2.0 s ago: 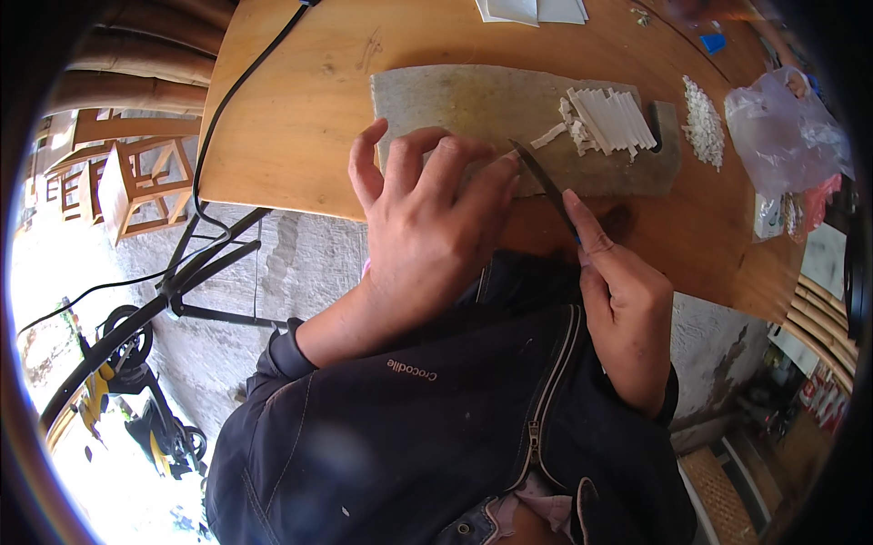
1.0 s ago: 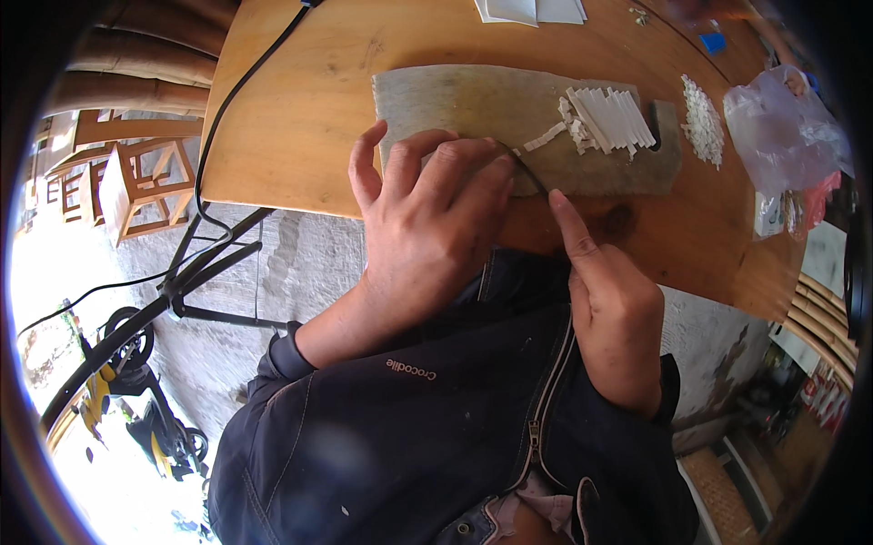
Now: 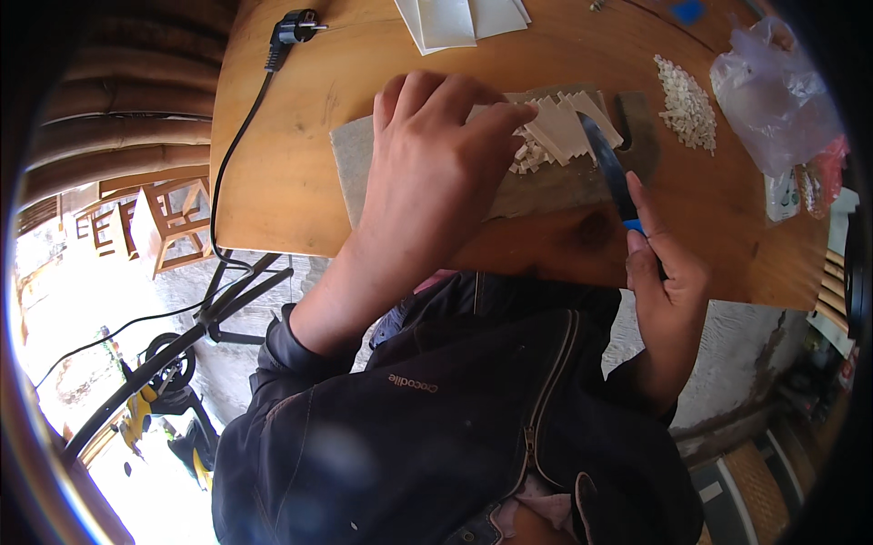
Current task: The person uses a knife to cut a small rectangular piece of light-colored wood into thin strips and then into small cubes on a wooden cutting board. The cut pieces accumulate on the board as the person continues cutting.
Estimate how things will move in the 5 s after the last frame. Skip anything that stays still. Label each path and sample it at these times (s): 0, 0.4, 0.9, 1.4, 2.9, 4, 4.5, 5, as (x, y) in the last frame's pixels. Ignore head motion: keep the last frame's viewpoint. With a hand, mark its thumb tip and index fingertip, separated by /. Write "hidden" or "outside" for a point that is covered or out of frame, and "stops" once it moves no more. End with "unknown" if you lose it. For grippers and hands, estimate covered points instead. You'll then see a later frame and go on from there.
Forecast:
knife with blue handle: (621, 193) (640, 206) (523, 207) (556, 199) (529, 210) (519, 203) (518, 210) (528, 215)
thin pale wood strip: hidden hidden (464, 98) (477, 162) (481, 162) (470, 166) (463, 173) (461, 174)
left hand: (506, 143)/(528, 118) (527, 146)/(543, 140) (447, 110)/(452, 96) (475, 174)/(471, 155) (483, 209)/(481, 163) (480, 220)/(476, 172) (473, 219)/(470, 171) (467, 223)/(457, 183)
right hand: (631, 239)/(629, 179) (648, 244)/(651, 191) (574, 262)/(547, 201) (590, 248)/(563, 182) (565, 287)/(534, 205) (566, 285)/(526, 204) (560, 281)/(523, 207) (565, 285)/(530, 208)

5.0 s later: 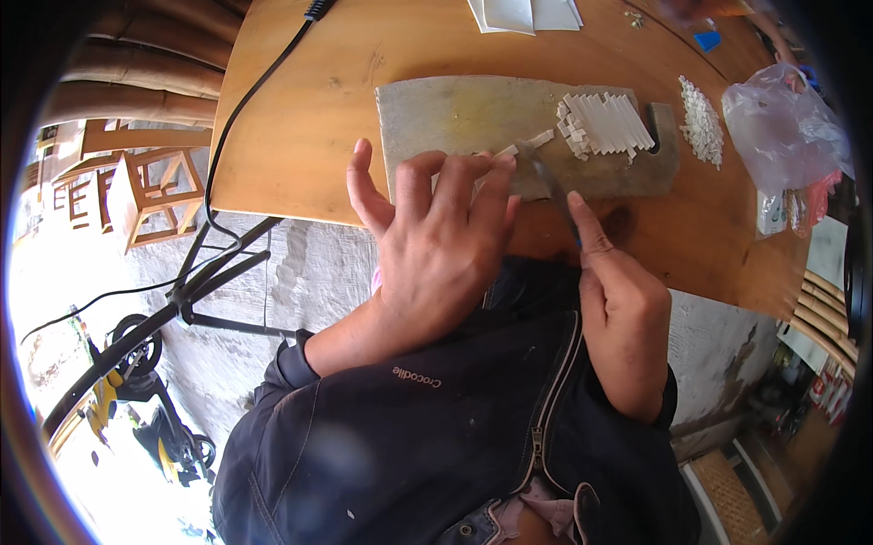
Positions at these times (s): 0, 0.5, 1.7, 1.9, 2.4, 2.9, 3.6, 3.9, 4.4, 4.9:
knife with blue handle: (561, 202) (541, 194) (533, 203) (530, 203) (531, 202) (528, 197) (573, 195) (568, 198) (534, 189) (534, 188)
thin pale wood strip: (501, 154) (496, 154) (481, 155) (480, 155) hidden hidden hidden hidden hidden hidden
small pale wood piece: hidden hidden hidden hidden hidden (513, 148) (505, 136) (491, 148) stops
left hand: (499, 204)/(497, 162) (499, 207)/(497, 164) (483, 208)/(485, 168) (482, 208)/(485, 171) (471, 208)/(477, 170) (445, 195)/(461, 170) (497, 147)/(491, 131) (473, 155)/(477, 141) (466, 183)/(488, 154) (477, 185)/(494, 150)
right hand: (587, 274)/(569, 194) (581, 280)/(555, 199) (565, 277)/(545, 196) (560, 279)/(541, 197) (572, 272)/(544, 196) (562, 272)/(539, 192) (597, 250)/(585, 181) (588, 262)/(580, 180) (564, 262)/(544, 179) (564, 262)/(542, 179)

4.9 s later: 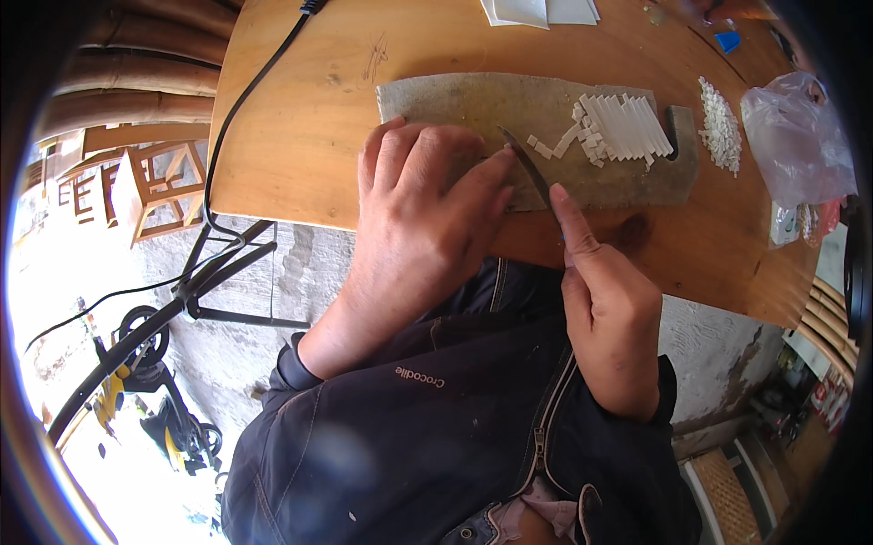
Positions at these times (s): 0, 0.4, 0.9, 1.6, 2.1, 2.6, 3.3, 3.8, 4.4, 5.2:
knife with blue handle: (547, 193) (547, 196) (558, 193) (657, 202) (664, 210) (595, 177) (603, 196) (595, 205) stops
small pale wood piece: (509, 147) (507, 148) (540, 135) hidden hidden hidden hidden hidden hidden hidden
thin pale wood strip: hidden hidden hidden hidden hidden (502, 145) (543, 158) (534, 157) stops
left hand: (487, 189)/(506, 153) (484, 188)/(505, 153) (466, 174)/(487, 149) (565, 118)/(557, 83) (563, 110)/(557, 93) (474, 147)/(463, 134) (544, 163)/(530, 155) (531, 195)/(552, 154) (526, 206)/(543, 154) (533, 203)/(538, 159)
right hand: (575, 270)/(555, 186) (577, 270)/(556, 190) (579, 254)/(569, 177) (658, 251)/(671, 191) (664, 256)/(679, 199) (600, 246)/(607, 171) (621, 252)/(613, 182) (615, 257)/(603, 187) (617, 278)/(605, 196) (611, 275)/(602, 195)

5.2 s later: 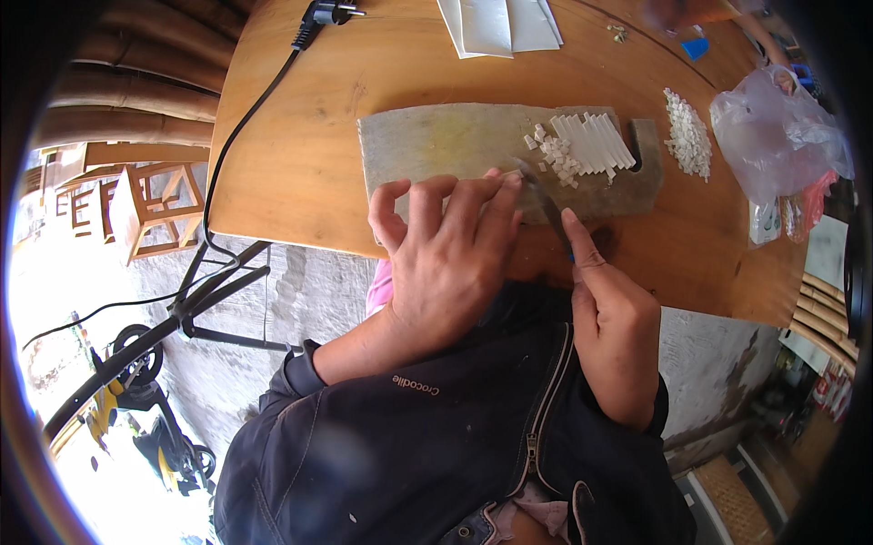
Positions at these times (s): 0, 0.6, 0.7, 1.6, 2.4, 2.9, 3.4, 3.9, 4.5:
knife with blue handle: (557, 222) (548, 217) (549, 216) (539, 216) (536, 219) (536, 224) (539, 217) (525, 221) (528, 229)
thin pale wood strip: (503, 176) (500, 177) (500, 177) (495, 178) (488, 180) (483, 181) stops
left hand: (502, 221)/(505, 180) (505, 221)/(505, 181) (505, 221)/(505, 180) (501, 221)/(504, 182) (493, 228)/(498, 185) (489, 230)/(492, 188) (485, 229)/(487, 187) (485, 228)/(487, 189) (476, 228)/(476, 191)
right hand: (583, 286)/(566, 210) (578, 286)/(559, 211) (580, 288)/(559, 211) (572, 294)/(547, 217) (572, 295)/(545, 217) (572, 288)/(545, 216) (572, 287)/(545, 213) (552, 293)/(534, 217) (557, 294)/(539, 219)

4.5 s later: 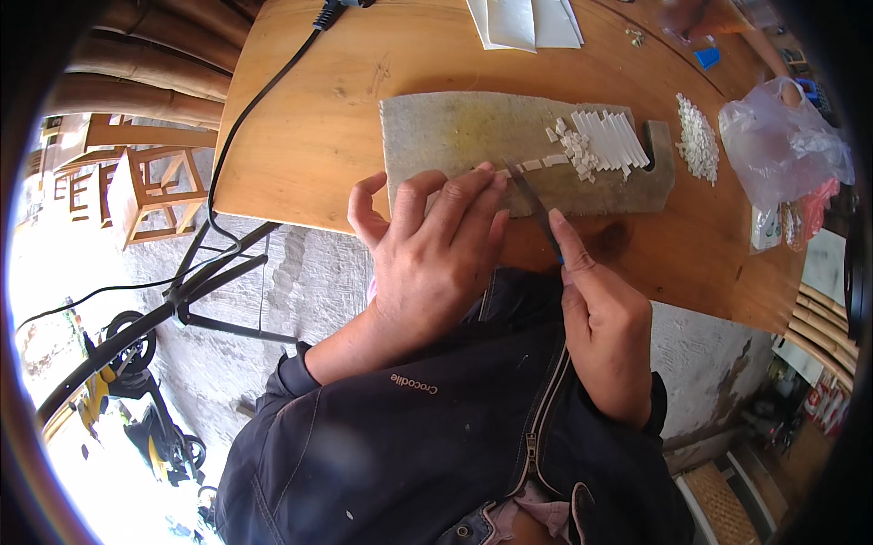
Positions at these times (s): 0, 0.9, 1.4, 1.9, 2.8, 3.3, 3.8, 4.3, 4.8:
knife with blue handle: (543, 221) (531, 221) (548, 211) (565, 197) (677, 200) (669, 203) (665, 211) (572, 198) (582, 200)
thin pale wood strip: hidden hidden hidden (633, 137) (633, 137) (636, 135) (636, 118) (515, 145) (528, 156)
left hand: (491, 217)/(494, 180) (486, 217)/(491, 183) (477, 219)/(487, 183) (449, 199)/(473, 173) (603, 120)/(605, 98) (611, 127)/(616, 115) (597, 102)/(601, 93) (505, 163)/(503, 150) (517, 179)/(537, 154)
right hand: (568, 287)/(556, 210) (551, 287)/(541, 207) (572, 280)/(554, 207) (589, 257)/(575, 188) (675, 227)/(687, 184) (668, 228)/(680, 185) (662, 239)/(673, 192) (592, 252)/(584, 187) (606, 254)/(588, 189)

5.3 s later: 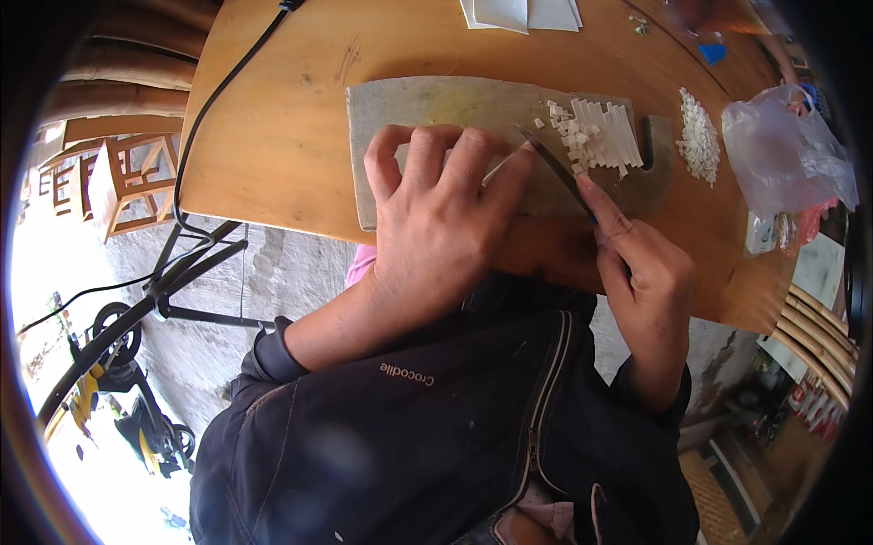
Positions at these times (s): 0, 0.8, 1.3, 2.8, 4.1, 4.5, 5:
knife with blue handle: (574, 188) (574, 196) (579, 200) (573, 204) (553, 211) (566, 206) (546, 214)
left hand: (496, 196)/(521, 147) (494, 203)/(520, 159) (491, 201)/(519, 162) (475, 203)/(504, 170) (468, 202)/(501, 168) (463, 200)/(495, 173) (463, 203)/(492, 173)
right hand: (609, 246)/(581, 179) (604, 253)/(582, 182) (602, 249)/(582, 181) (597, 259)/(579, 188) (582, 279)/(562, 204) (594, 269)/(573, 197) (576, 279)/(555, 207)

